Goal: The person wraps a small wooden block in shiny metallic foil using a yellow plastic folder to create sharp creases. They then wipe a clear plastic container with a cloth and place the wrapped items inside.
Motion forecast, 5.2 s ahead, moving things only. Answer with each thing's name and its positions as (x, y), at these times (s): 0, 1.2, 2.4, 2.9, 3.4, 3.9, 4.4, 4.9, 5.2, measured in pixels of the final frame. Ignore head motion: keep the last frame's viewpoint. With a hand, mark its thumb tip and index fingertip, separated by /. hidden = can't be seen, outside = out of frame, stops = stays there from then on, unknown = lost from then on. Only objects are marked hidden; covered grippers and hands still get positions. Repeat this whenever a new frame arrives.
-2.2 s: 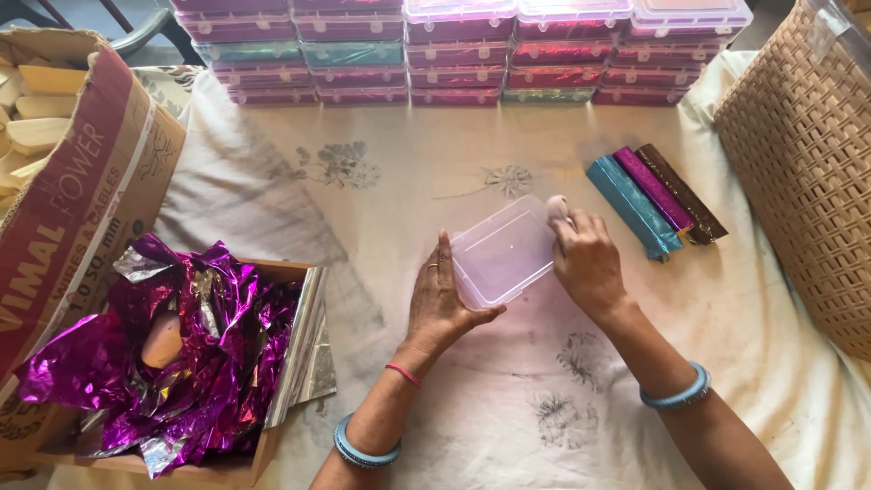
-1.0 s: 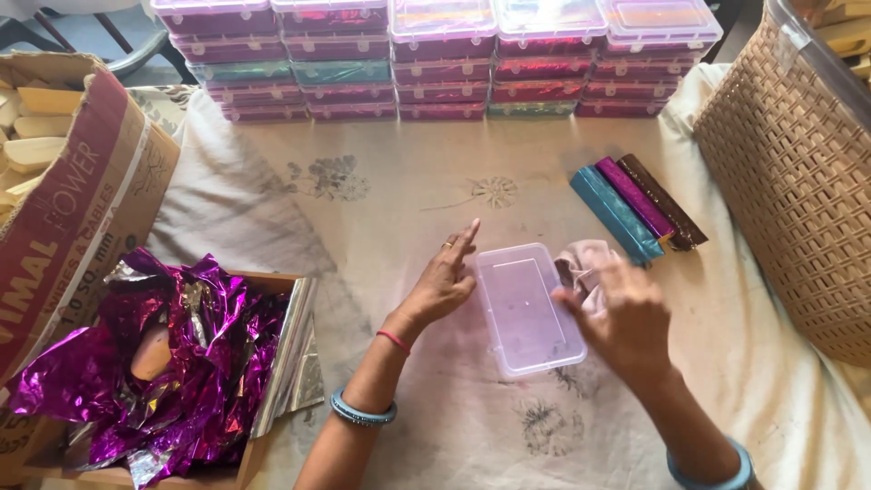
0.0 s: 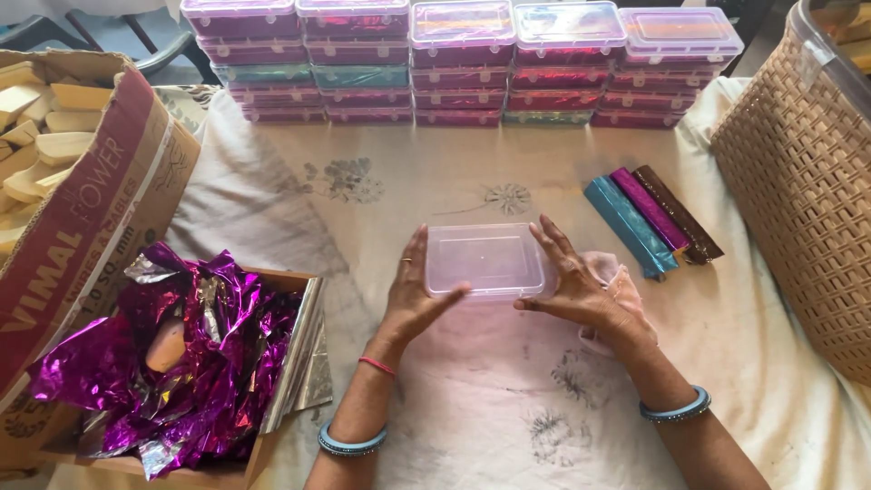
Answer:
clear plastic hinged container: (485, 261) (491, 275) (485, 291) (489, 293) (494, 291) (489, 286) (491, 266) (497, 280) (490, 282)
pale pink cloth: (612, 293) (612, 293) (454, 244) (451, 243) (441, 243) (507, 216) (438, 287) (442, 268) (491, 230)
left hand: (463, 284)/(422, 230) (435, 240)/(440, 243) (406, 238)/(452, 221) (414, 240)/(457, 221) (410, 243)/(453, 220) (423, 244)/(455, 219) (419, 247)/(449, 218) (427, 252)/(460, 228) (434, 249)/(462, 229)
right hand: (516, 313)/(531, 224) (573, 307)/(586, 248) (466, 240)/(469, 215) (459, 259)/(453, 230) (444, 286)/(424, 255) (497, 237)/(497, 214) (436, 303)/(431, 293) (448, 285)/(437, 253) (486, 238)/(488, 211)

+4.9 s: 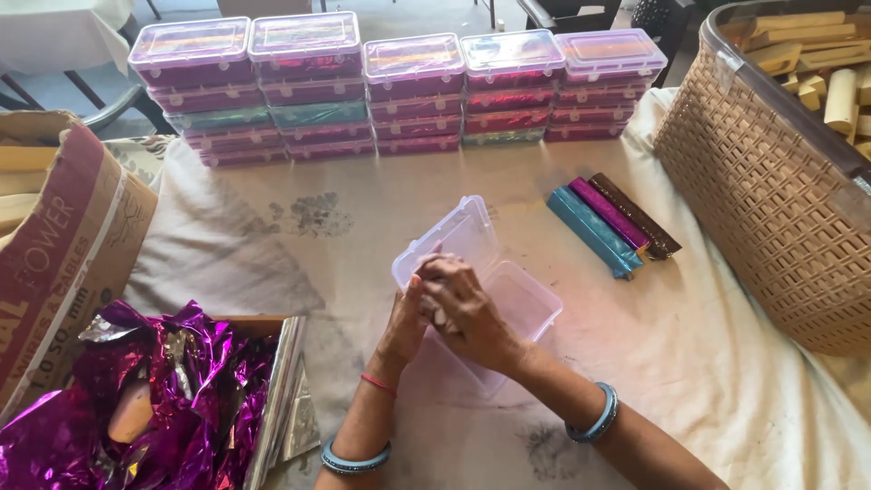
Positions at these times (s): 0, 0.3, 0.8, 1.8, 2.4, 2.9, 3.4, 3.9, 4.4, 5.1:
clear plastic hinged container: (487, 297) (480, 299) (446, 270) (448, 248) (467, 258) (458, 251) (478, 254) (481, 258) (469, 253) (458, 249)
pale pink cloth: (435, 289) (479, 247) (493, 252) (450, 280) (467, 296) (460, 313) (454, 327) (476, 294) (483, 282) (465, 303)
left hand: (415, 275)/(444, 249) (422, 272)/(446, 250) (411, 262)/(412, 242) (415, 256)/(438, 245) (443, 271)/(461, 258) (429, 269)/(446, 253) (452, 276)/(464, 262) (458, 279)/(472, 264) (446, 276)/(457, 260) (434, 273)/(449, 257)
right hand: (439, 307)/(426, 275) (471, 257)/(471, 231) (484, 264)/(487, 246) (451, 295)/(442, 278) (466, 300)/(474, 290) (446, 312)/(433, 294) (454, 341)/(446, 334) (479, 311)/(468, 298) (476, 288)/(469, 258) (462, 317)/(464, 301)

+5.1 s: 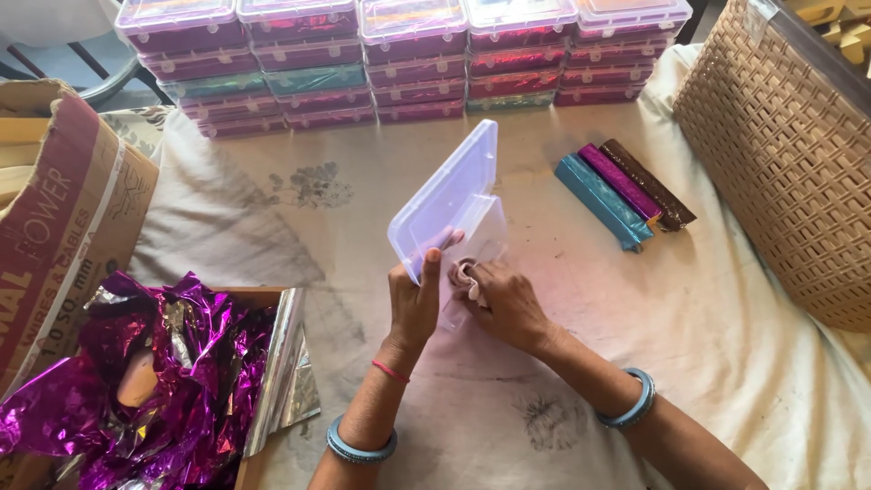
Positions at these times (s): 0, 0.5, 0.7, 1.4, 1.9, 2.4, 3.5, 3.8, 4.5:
clear plastic hinged container: (459, 222) (473, 228) (466, 225) (454, 224) (469, 233) (483, 236) (469, 244) (465, 247) (508, 242)
pale pink cloth: (468, 278) (463, 308) (450, 313) (457, 257) (491, 251) (495, 260) (450, 284) (500, 247) (474, 315)
left hand: (434, 248)/(450, 231) (444, 255)/(462, 238) (439, 250)/(459, 236) (428, 245)/(445, 231) (443, 248)/(459, 234) (460, 257)/(476, 240) (416, 247)/(454, 240) (425, 249)/(458, 240) (479, 264)/(493, 255)
right hand: (465, 292)/(468, 275) (453, 324)/(446, 306) (459, 330)/(448, 318) (463, 278)/(452, 257) (500, 257)/(495, 236) (500, 265)/(501, 254) (455, 291)/(465, 281) (502, 260)/(503, 239) (471, 330)/(468, 324)

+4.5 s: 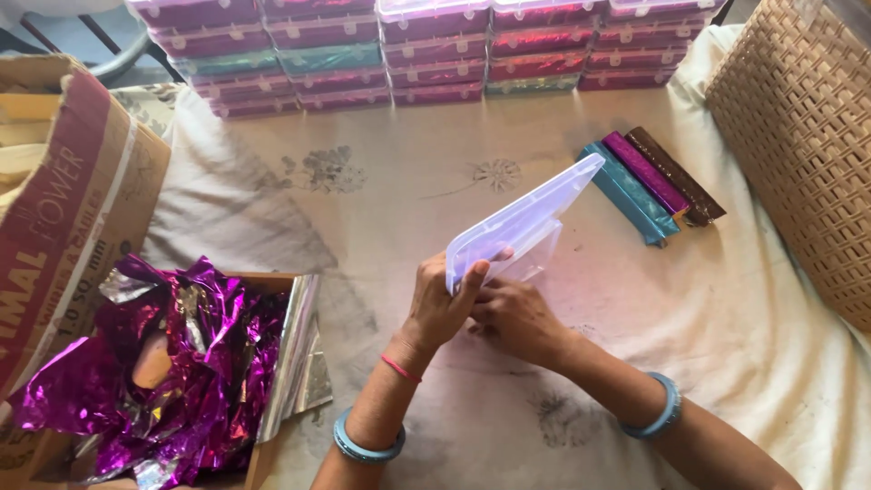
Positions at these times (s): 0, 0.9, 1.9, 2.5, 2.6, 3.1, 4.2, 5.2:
clear plastic hinged container: (517, 237) (509, 237) (440, 219) (439, 231) (451, 239) (492, 269) (458, 256) (454, 252)
pale pink cloth: (479, 310) (482, 304) (485, 284) (530, 277) (554, 256) (575, 256) (565, 279) (536, 285)
left hand: (486, 259)/(501, 250) (481, 261)/(499, 248) (414, 236)/(420, 217) (399, 237)/(417, 220) (394, 236)/(426, 223) (430, 243)/(474, 243) (394, 238)/(432, 234) (392, 244)/(425, 236)
right hand: (476, 325)/(473, 319) (486, 315)/(482, 305) (492, 301)/(486, 288) (522, 294)/(520, 289) (559, 273)/(541, 264) (582, 243)/(559, 227) (571, 273)/(559, 261) (551, 291)/(549, 262)

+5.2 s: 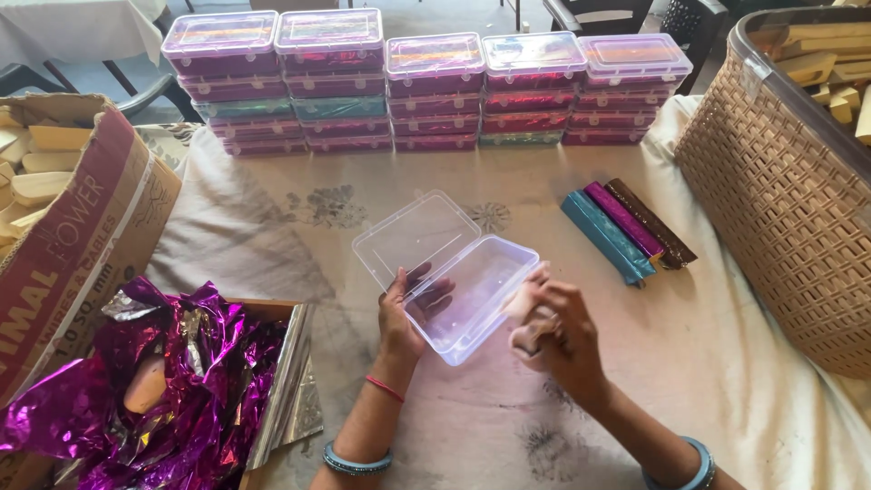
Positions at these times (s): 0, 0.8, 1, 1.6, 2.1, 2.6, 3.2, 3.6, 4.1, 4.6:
clear plastic hinged container: (455, 280) (460, 283) (490, 320) (511, 340) (458, 296) (510, 314) (526, 314) (479, 283) (469, 266) (479, 266)
pale pink cloth: (531, 313) (535, 336) (543, 298) (525, 324) (585, 300) (517, 319) (507, 342) (513, 334) (675, 357) (675, 357)
left hand: (396, 270)/(428, 265) (402, 271)/(435, 267) (432, 278)/(463, 272) (466, 297)/(488, 276) (414, 273)/(434, 257) (490, 308)/(498, 282) (496, 310)/(504, 286) (445, 282)/(452, 266) (420, 230)/(421, 225) (448, 276)/(434, 248)
right hand: (544, 320)/(543, 291) (520, 342)/(517, 339) (571, 291)/(558, 289) (535, 310)/(514, 308) (599, 282)/(579, 275) (515, 325)/(515, 303) (504, 349)/(493, 318) (511, 345)/(517, 338) (533, 331)/(525, 300) (514, 310)/(513, 292)

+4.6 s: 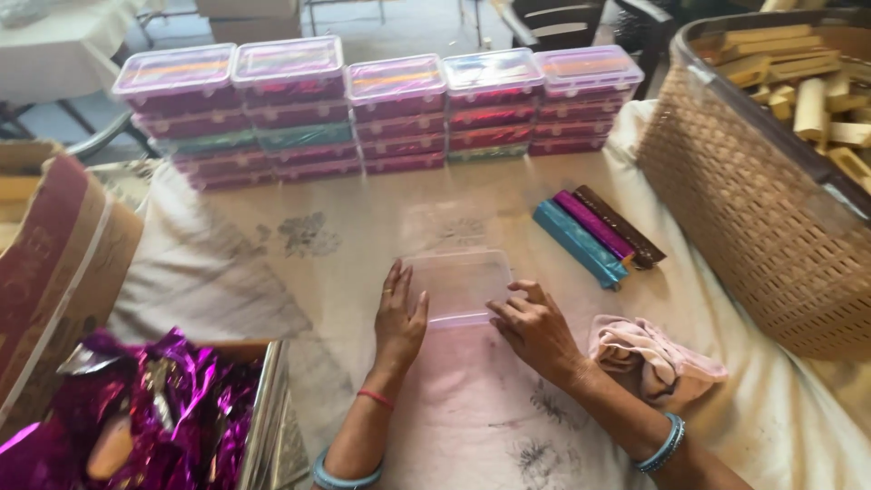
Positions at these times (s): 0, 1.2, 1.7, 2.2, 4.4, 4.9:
teal foil-wrapped block: (578, 244) (578, 244) (578, 244) (578, 244) (551, 264) (556, 263)

